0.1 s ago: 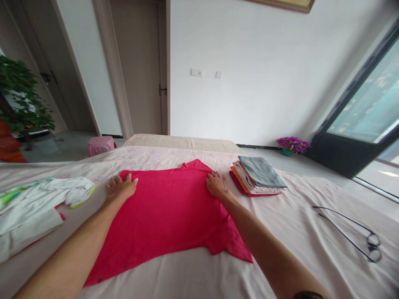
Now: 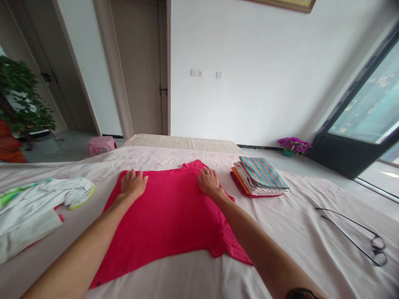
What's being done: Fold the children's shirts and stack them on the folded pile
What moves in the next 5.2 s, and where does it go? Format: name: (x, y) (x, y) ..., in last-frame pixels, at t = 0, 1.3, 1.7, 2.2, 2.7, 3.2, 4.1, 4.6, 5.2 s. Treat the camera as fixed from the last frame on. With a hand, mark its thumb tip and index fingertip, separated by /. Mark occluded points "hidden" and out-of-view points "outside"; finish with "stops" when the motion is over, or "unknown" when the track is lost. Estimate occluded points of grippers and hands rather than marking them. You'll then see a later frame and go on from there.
left hand: (146, 178)/(141, 173) (134, 206)/(128, 194) (116, 225)/(109, 210) (112, 231)/(106, 215) (108, 188)/(118, 182) (129, 176)/(130, 171) (136, 173)/(131, 167) (147, 176)/(141, 170) (161, 211)/(154, 196)
right hand: (198, 177)/(199, 172) (229, 206)/(231, 194) (231, 206)/(232, 195) (232, 206)/(233, 196) (232, 206)/(232, 195) (232, 207)/(231, 195) (231, 207)/(231, 195) (232, 206)/(231, 195) (211, 220)/(207, 202)

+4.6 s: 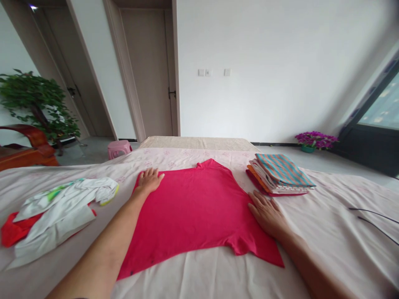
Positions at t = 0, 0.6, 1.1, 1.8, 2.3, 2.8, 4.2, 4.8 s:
bright pink children's T-shirt: (187, 208) (192, 206) (190, 207) (192, 213) (188, 210) (185, 199) (192, 211) (186, 209)
left hand: (164, 175)/(158, 170) (180, 208)/(173, 194) (151, 217)/(147, 200) (147, 238)/(146, 231) unknown
right hand: (251, 205)/(250, 194) (231, 219)/(226, 200) (262, 220)/(256, 204) (287, 256)/(278, 257) (286, 245)/(266, 241) (246, 191)/(247, 196) (261, 212)/(255, 210) (244, 197)/(246, 198)

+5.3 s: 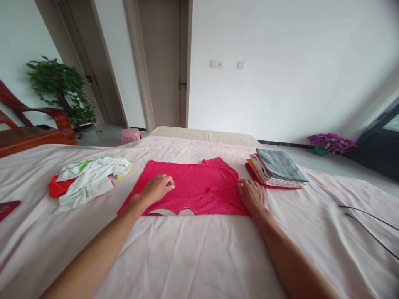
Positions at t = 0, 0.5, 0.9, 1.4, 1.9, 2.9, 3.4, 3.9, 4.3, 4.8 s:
left hand: (174, 186)/(173, 187) (141, 193)/(138, 194) (138, 193)/(141, 187) (137, 194)/(141, 188) (134, 189)/(137, 184) (177, 211)/(181, 194) (157, 199)/(165, 189) (149, 191)/(149, 181) (173, 177)/(172, 167) (156, 164)/(157, 160)
right hand: (240, 185)/(241, 183) (230, 188)/(226, 183) (225, 188)/(221, 183) (216, 190)/(216, 190) (220, 187)/(220, 189) (225, 190)/(228, 178) (223, 194)/(225, 182) (230, 191)/(233, 181) (204, 175)/(206, 167) (222, 162)/(223, 160)

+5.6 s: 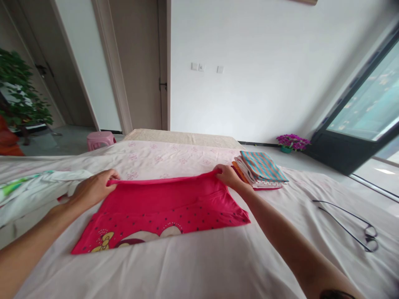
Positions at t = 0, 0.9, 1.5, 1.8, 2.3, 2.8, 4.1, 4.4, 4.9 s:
bright pink children's T-shirt: (165, 206) (166, 213) (165, 214) (165, 212) (167, 214) (164, 215) (160, 213) stops
left hand: (115, 184)/(117, 181) (95, 211)/(105, 209) (224, 226)/(227, 209) (227, 206)/(228, 206) (223, 200)/(224, 198) (232, 216)/(235, 218) (202, 215)/(206, 201) (203, 217)/(205, 200) (205, 222)/(210, 207)
right hand: (217, 176)/(213, 174) (235, 206)/(227, 203) (240, 190)/(231, 180) (230, 185)/(222, 178) (230, 182)/(225, 180) (232, 180)/(229, 175) (229, 183)/(228, 175) (232, 183)/(230, 177) (230, 193)/(231, 184)

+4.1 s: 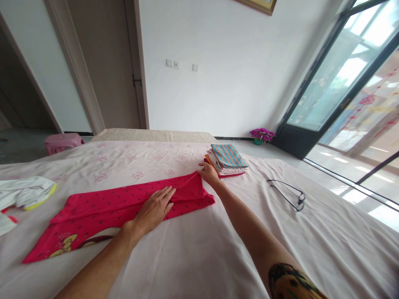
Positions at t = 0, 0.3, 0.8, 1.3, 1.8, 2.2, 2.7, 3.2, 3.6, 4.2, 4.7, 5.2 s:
bright pink children's T-shirt: (131, 208) (131, 207) (130, 207) (129, 208) (130, 209) (129, 208) (136, 204) stops
left hand: (172, 203)/(176, 190) (173, 205)/(176, 190) (174, 209)/(180, 195) (172, 200)/(175, 201) (172, 199)/(174, 201) (178, 210)/(184, 201) (179, 217)/(185, 210) (78, 218)/(94, 205) (49, 220)/(62, 215) (31, 227)/(49, 225) (58, 217)/(75, 212) unknown
right hand: (200, 173)/(200, 167) (202, 173)/(201, 168) (200, 181)/(201, 174) (199, 182)/(199, 177) (199, 188)/(198, 182) (196, 179)/(194, 177) (185, 189)/(182, 183) (185, 186)/(187, 176) (185, 186)/(187, 176) (185, 186)/(187, 177) (185, 187)/(187, 177) (174, 189)/(172, 188)

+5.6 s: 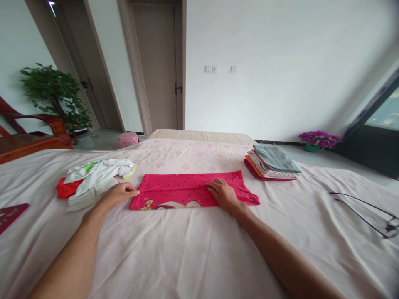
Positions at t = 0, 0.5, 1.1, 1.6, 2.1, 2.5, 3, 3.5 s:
left hand: (140, 192)/(134, 194) (142, 189)/(137, 188) (142, 187)/(138, 189) (141, 184)/(140, 182) (139, 187)/(142, 176) (138, 189)/(141, 185) (140, 188)/(139, 191) (146, 188)/(146, 186)

